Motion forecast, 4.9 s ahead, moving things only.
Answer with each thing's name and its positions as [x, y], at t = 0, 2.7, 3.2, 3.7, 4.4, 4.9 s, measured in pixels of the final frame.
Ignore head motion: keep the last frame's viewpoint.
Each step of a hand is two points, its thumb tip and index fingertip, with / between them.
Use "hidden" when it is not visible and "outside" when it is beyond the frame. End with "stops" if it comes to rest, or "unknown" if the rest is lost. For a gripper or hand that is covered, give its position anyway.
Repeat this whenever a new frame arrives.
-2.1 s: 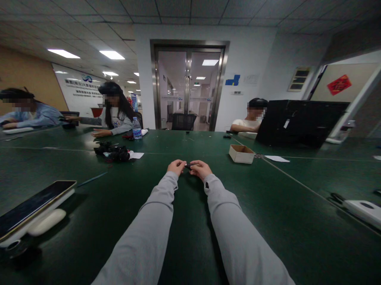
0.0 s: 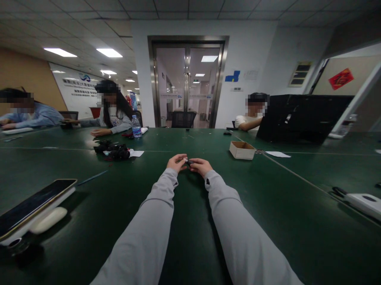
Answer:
small black device with a silver tip: [189, 163] [182, 163] [180, 164] [182, 163] [188, 159] [189, 162]
left hand: [188, 158]/[186, 155] [186, 166]/[185, 162] [185, 167]/[184, 161] [186, 165]/[185, 163] [186, 158]/[186, 156] [186, 159]/[185, 162]

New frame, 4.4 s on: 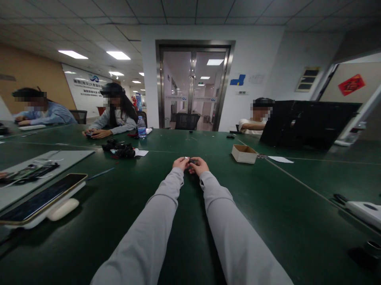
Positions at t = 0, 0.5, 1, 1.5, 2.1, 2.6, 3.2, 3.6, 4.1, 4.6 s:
left hand: [188, 159]/[189, 157] [188, 160]/[187, 163] [188, 161]/[187, 163] [188, 160]/[187, 164] [188, 161]/[187, 166] [187, 160]/[187, 166] [190, 165]/[187, 162] [188, 163]/[185, 159] [186, 160]/[184, 158] [186, 159]/[183, 164]

